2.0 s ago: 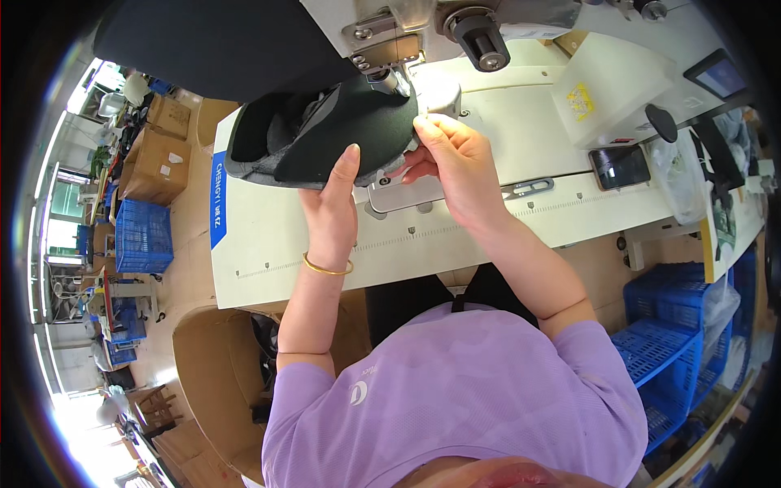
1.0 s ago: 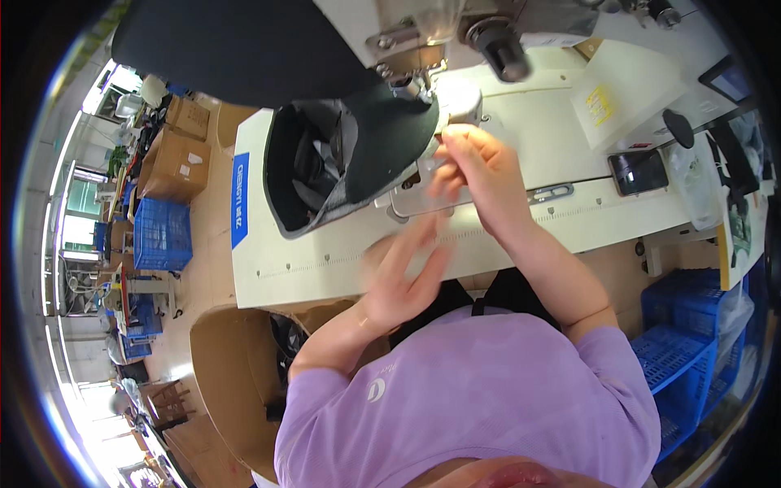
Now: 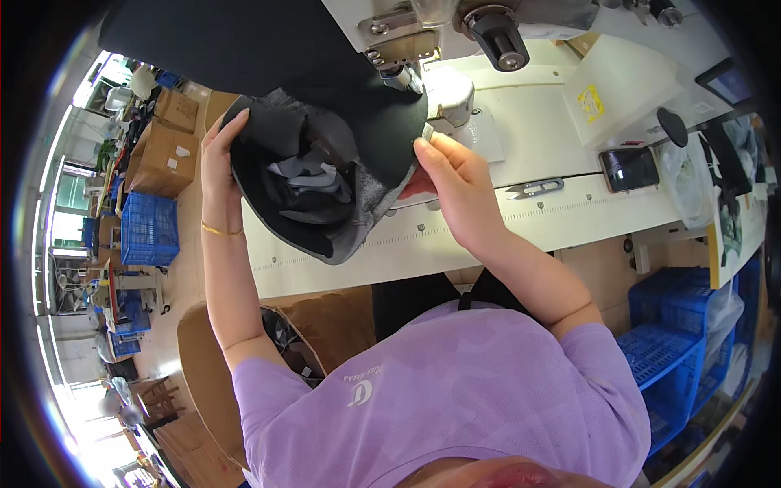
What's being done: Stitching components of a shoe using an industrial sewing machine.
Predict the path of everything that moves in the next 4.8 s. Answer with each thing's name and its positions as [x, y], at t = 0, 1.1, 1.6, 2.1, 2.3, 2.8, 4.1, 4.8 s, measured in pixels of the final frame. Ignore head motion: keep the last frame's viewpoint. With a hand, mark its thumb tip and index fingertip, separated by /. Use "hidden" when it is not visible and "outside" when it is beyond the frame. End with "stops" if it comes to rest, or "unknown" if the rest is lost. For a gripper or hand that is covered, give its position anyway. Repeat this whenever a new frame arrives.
black and brown shoe upper: [330, 165] [331, 163] [332, 157] [281, 102] hidden hidden hidden hidden
black and brown shoe upper: hidden hidden hidden hidden hidden [284, 315] [374, 186] [342, 160]
left hand: [242, 112]/[253, 104] [228, 156]/[243, 144] [233, 152]/[247, 138] [232, 64]/[230, 59] [192, 56]/[175, 54] [323, 335]/[314, 353] [310, 256]/[321, 244] [340, 194]/[335, 169]
right hand: [423, 141]/[408, 162] [437, 121]/[425, 148] [431, 133]/[420, 141] [470, 170]/[453, 161] [460, 184]/[443, 178] [427, 195]/[414, 195] [384, 170]/[393, 175] [437, 163]/[425, 177]

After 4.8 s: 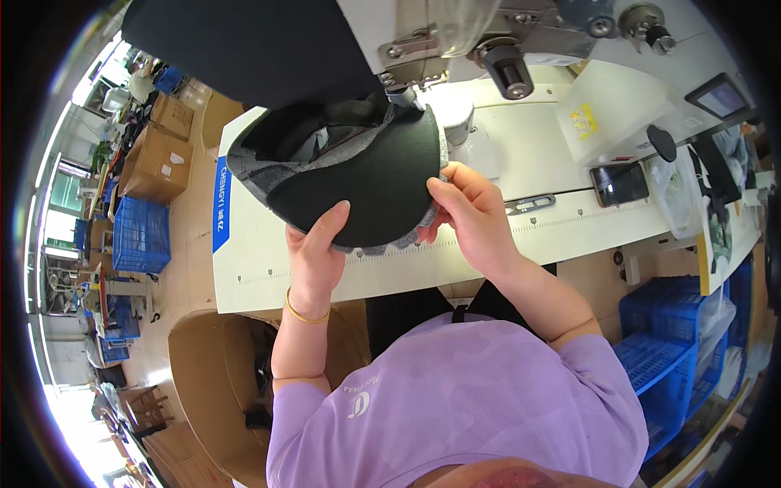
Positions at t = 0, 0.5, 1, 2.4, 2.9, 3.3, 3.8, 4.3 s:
black and brown shoe upper: [339, 174] [338, 172] [336, 168] [319, 145] [319, 165] [329, 177] [327, 172] [324, 183]
left hand: [342, 208]/[338, 184] [332, 205]/[328, 176] [330, 215]/[331, 172] [382, 162]/[373, 140] [410, 152]/[417, 146] [370, 268]/[356, 234] [271, 106]/[285, 109] [240, 127]/[254, 115]
right hand: [437, 181]/[425, 194] [429, 181]/[422, 196] [428, 180]/[409, 185] [429, 145]/[411, 153] [433, 141]/[420, 148] [431, 150]/[412, 159] [407, 156]/[385, 171] [416, 164]/[396, 175]

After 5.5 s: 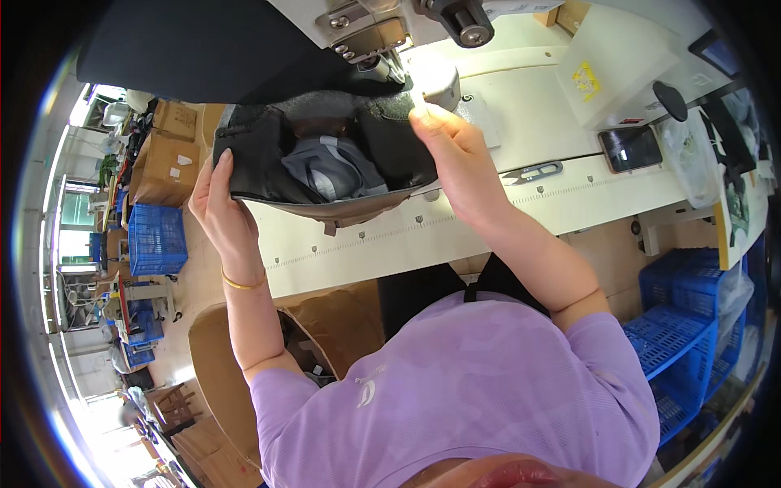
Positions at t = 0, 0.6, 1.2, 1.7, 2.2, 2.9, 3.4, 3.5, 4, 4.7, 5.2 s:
black and brown shoe upper: [330, 152] [333, 141] [241, 204] [169, 138] hidden hidden hidden hidden hidden hidden hidden
black and brown shoe upper: hidden hidden hidden hidden hidden hidden hidden hidden hidden [302, 342] [234, 244]
left hand: [225, 159]/[233, 143] [303, 183]/[253, 150] [171, 211]/[194, 190] [145, 113]/[141, 112] [253, 339]/[251, 352] [296, 326]/[297, 331] [334, 309]/[323, 308] [326, 311]/[326, 309] [343, 329]/[336, 330] [286, 353]/[282, 350] [261, 277]/[230, 250]
right hand: [413, 122]/[402, 132] [417, 126]/[419, 151] [380, 159]/[361, 156] [395, 212]/[385, 213] [396, 237]/[391, 240] [399, 229]/[393, 232] [408, 237]/[401, 238] [399, 242]/[394, 244] [403, 244]/[397, 244] [395, 249]/[390, 250] [286, 293]/[268, 236]

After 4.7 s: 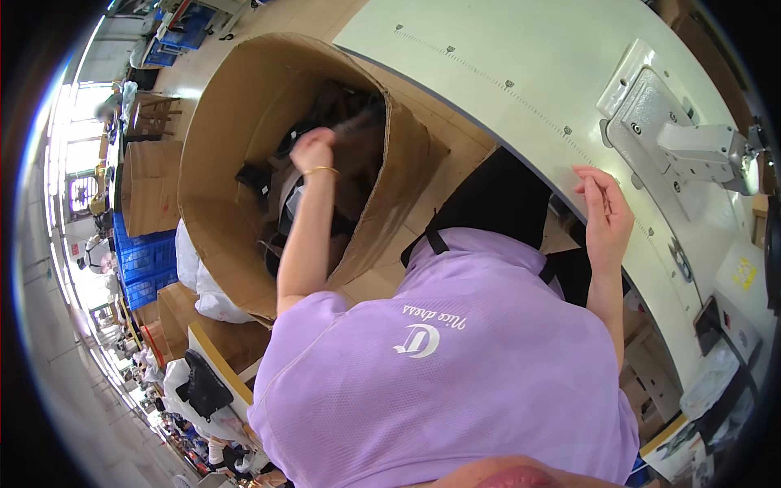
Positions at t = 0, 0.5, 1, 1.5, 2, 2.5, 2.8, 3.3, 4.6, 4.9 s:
black and brown shoe upper: [350, 140] outside [612, 96] [625, 105] [653, 76] [679, 86] [680, 86] [683, 80] [700, 86] [705, 81]
left hand: [324, 137]/[323, 131] [546, 58]/outside [531, 70]/[486, 32] [572, 180]/[564, 187] [621, 153]/[644, 135] [632, 124]/[656, 133] [623, 119]/[662, 132] [630, 117]/[668, 113] [684, 122]/[697, 110] [699, 128]/[711, 122]
right hand: [590, 182]/[582, 176] [491, 93]/[555, 38] [658, 129]/[648, 121] [685, 155]/[675, 150] [701, 188]/[686, 184] [737, 171]/[716, 180] [724, 180]/[701, 183] [723, 171]/[702, 166] [730, 178]/[707, 171] [728, 174]/[708, 173]

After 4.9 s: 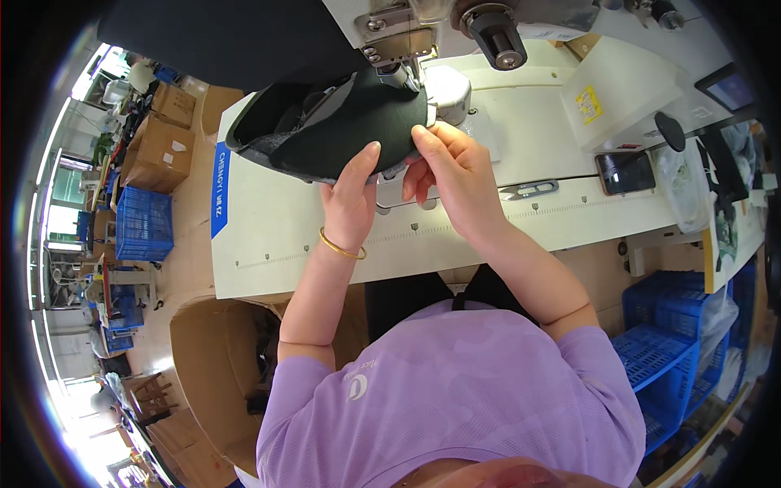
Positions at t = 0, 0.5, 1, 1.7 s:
black and brown shoe upper: [327, 124] [330, 127] [335, 137] [338, 143]
left hand: [369, 149]/[371, 128] [393, 132]/[392, 118] [408, 127]/[428, 141] [279, 77]/[277, 61]
right hand: [421, 132]/[412, 158] [420, 125]/[409, 146] [420, 121]/[414, 143] [397, 131]/[388, 143]

